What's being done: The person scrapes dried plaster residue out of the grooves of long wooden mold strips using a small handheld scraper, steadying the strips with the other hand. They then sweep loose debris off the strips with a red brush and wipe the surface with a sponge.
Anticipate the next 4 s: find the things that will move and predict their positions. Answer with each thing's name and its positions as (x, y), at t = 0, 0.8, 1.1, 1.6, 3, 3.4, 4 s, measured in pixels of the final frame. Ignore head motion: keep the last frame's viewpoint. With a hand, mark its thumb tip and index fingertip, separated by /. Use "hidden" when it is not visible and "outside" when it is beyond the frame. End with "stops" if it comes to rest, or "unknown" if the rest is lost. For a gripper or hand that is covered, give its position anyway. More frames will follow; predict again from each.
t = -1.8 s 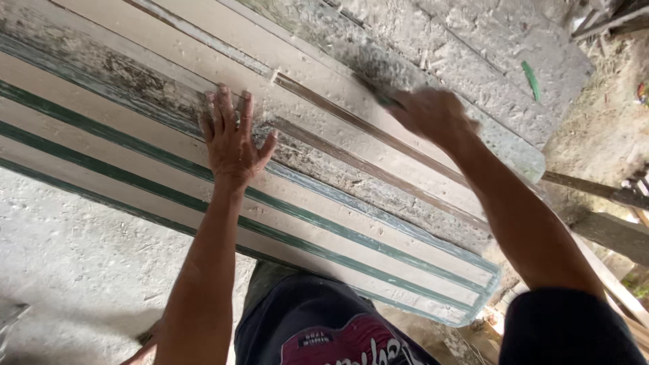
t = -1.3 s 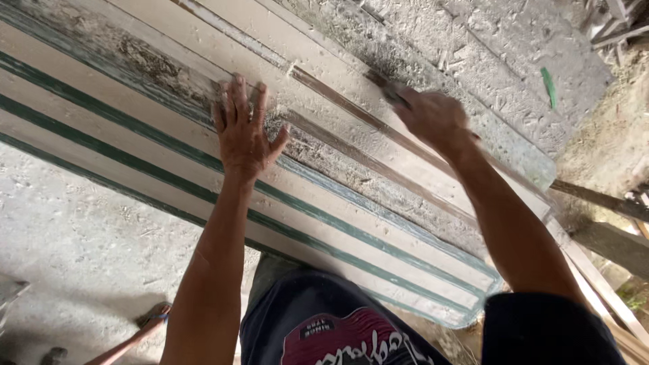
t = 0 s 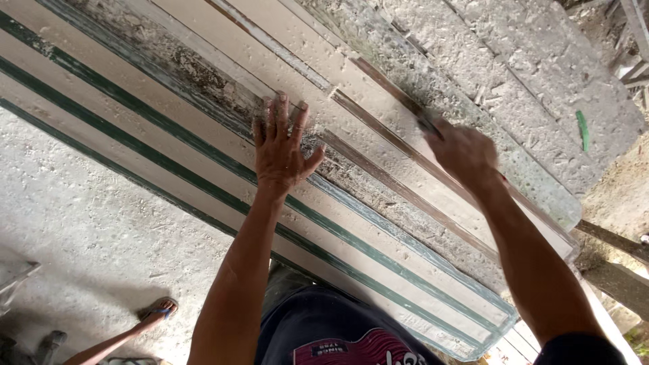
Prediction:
small handheld scraper: (428, 125) (379, 79) (351, 60) (345, 52) (329, 36) outside outside
left hand: (321, 146)/(303, 103) (338, 163)/(315, 118) (278, 129)/(250, 70) (183, 49)/outside (182, 43)/outside (184, 40)/outside (175, 41)/outside
right hand: (423, 133)/(423, 114) (370, 90)/(375, 70) (350, 74)/(352, 53) (341, 59)/(349, 45) (318, 44)/(328, 26) outside outside

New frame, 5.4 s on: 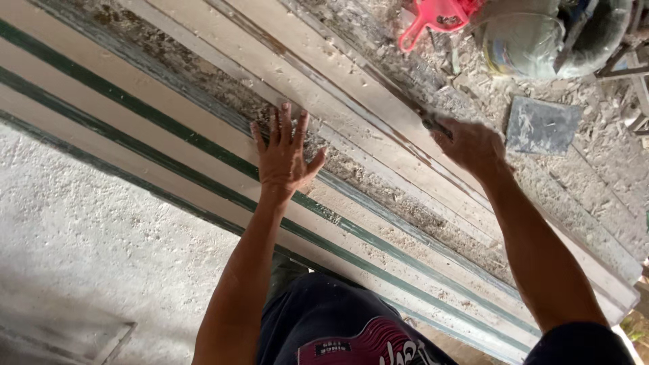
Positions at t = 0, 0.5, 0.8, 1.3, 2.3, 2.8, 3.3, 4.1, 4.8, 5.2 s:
small handheld scraper: (434, 124) (397, 88) (341, 38) (336, 39) (330, 29) (465, 148) (443, 361) (437, 364) (494, 251) (468, 221)
left hand: (321, 149)/(303, 109) (322, 148)/(302, 108) (323, 148)/(303, 106) (323, 148)/(303, 107) (324, 143)/(300, 100) (323, 144)/(300, 103) (310, 157)/(288, 116) (375, 230)/(364, 228) (378, 208)/(336, 192) (376, 199)/(342, 187)
right hand: (429, 132)/(431, 114) (389, 91)/(392, 76) (336, 41)/(345, 38) (332, 41)/(345, 40) (322, 30)/(328, 18) (459, 148)/(469, 143) (436, 344)/(435, 348) (433, 364)/(446, 358) (499, 265)/(498, 247) (480, 236)/(471, 216)

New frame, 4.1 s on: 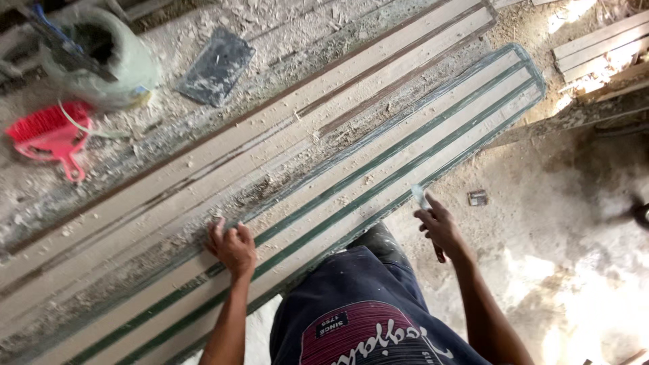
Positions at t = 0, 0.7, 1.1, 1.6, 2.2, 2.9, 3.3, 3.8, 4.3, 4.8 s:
small handheld scraper: (426, 208) (331, 111) (279, 130) (268, 133) (310, 107) (308, 109) (284, 124) (219, 161) (182, 179) (183, 184)
left hand: (240, 219)/(238, 228) (225, 209)/(196, 238) (222, 205)/(194, 231) (220, 203)/(191, 229) (220, 200)/(191, 226) (223, 198)/(195, 225) (223, 199)/(194, 225) (225, 197)/(196, 223) (216, 198)/(190, 221) (184, 230)/(156, 253)
right hand: (419, 213)/(430, 195) (344, 112)/(330, 106) (292, 126)/(278, 125) (283, 131)/(268, 125) (320, 109)/(308, 101) (315, 115)/(298, 109) (290, 129)/(278, 120) (231, 155)/(215, 153) (193, 177)/(184, 168) (186, 184)/(180, 178)

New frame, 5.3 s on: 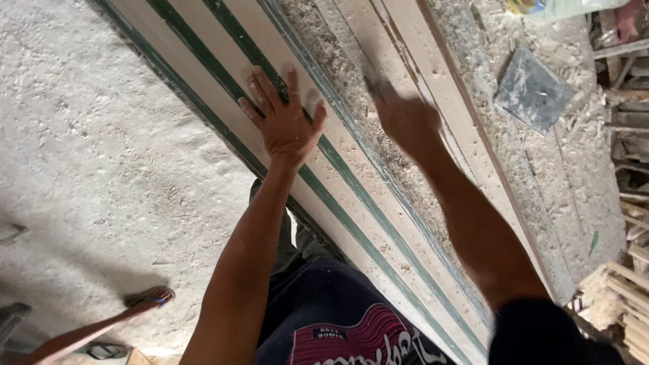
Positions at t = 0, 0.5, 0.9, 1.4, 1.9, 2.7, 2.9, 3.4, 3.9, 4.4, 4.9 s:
small handheld scraper: (374, 86) (376, 74) (401, 120) (379, 94) outside (347, 32) outside outside (420, 182) (472, 217) (466, 212)
left hand: (321, 103)/(289, 68) (325, 105)/(293, 69) (327, 106)/(295, 71) (329, 104)/(297, 68) (328, 103)/(298, 67) (334, 109)/(302, 71) (331, 105)/(301, 68) (333, 103)/(301, 65) (322, 108)/(289, 75) (363, 143)/(335, 111) (361, 145)/(332, 114)
right hand: (378, 95)/(385, 74) (376, 84)/(380, 63) (394, 125)/(401, 98) (381, 105)/(382, 74) outside (343, 38)/(353, 18) outside outside (416, 192)/(425, 176) (469, 224)/(470, 210) (462, 220)/(462, 201)

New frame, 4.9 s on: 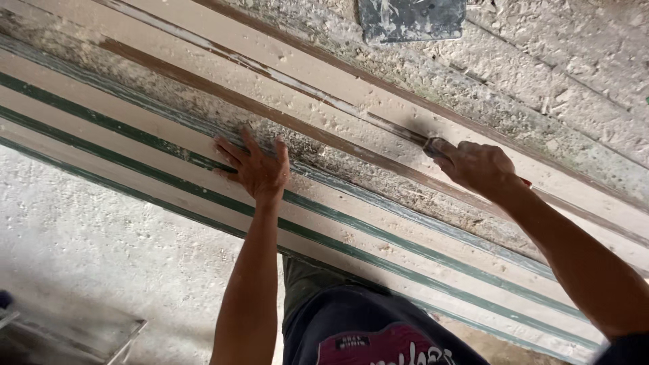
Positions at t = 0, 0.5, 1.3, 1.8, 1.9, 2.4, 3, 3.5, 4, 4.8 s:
small handheld scraper: (435, 149) (423, 146) (322, 95) (349, 108) (306, 87) (337, 106) (274, 72) (266, 70) (210, 42) (185, 30)
left hand: (279, 140)/(241, 128) (281, 143)/(242, 130) (284, 141)/(246, 130) (290, 140)/(252, 128) (294, 142)/(255, 129) (161, 97)/(113, 88) (140, 82)/(89, 76) (146, 84)/(101, 80) (154, 83)/(101, 74) outside
right hand: (432, 160)/(426, 140) (420, 156)/(412, 135) (334, 100)/(324, 90) (350, 118)/(345, 102) (306, 96)/(303, 84) (332, 121)/(327, 94) (271, 83)/(273, 66) (261, 79)/(265, 61) (208, 53)/(204, 31) (181, 40)/(191, 22)

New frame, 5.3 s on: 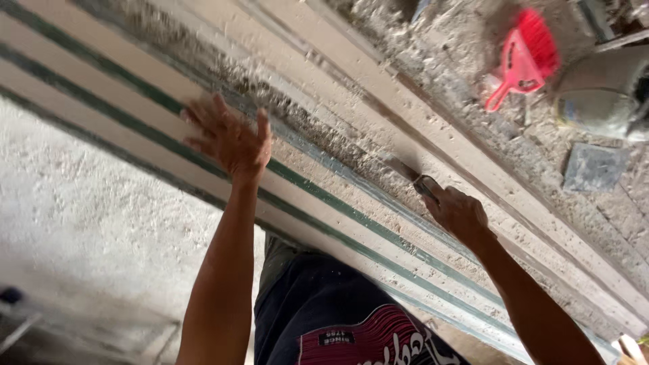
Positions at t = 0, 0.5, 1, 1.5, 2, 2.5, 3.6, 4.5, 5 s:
small handheld scraper: (425, 187) (391, 157) (354, 123) (328, 108) (263, 54) (280, 59) (325, 117) (272, 62) (377, 104)
left hand: (261, 110)/(211, 94) (259, 105)/(211, 87) (261, 101)/(214, 83) (259, 98)/(213, 81) (257, 96)/(212, 78) (262, 98)/(217, 77) (166, 50)/(106, 35) (161, 39)/(99, 18) (146, 35)/(82, 14)
right hand: (423, 197)/(420, 175) (396, 168)/(385, 144) (370, 127)/(337, 117) (330, 120)/(332, 101) (259, 60)/(260, 55) (283, 64)/(294, 54) (311, 120)/(314, 88) (267, 69)/(279, 56) (367, 107)/(370, 85)

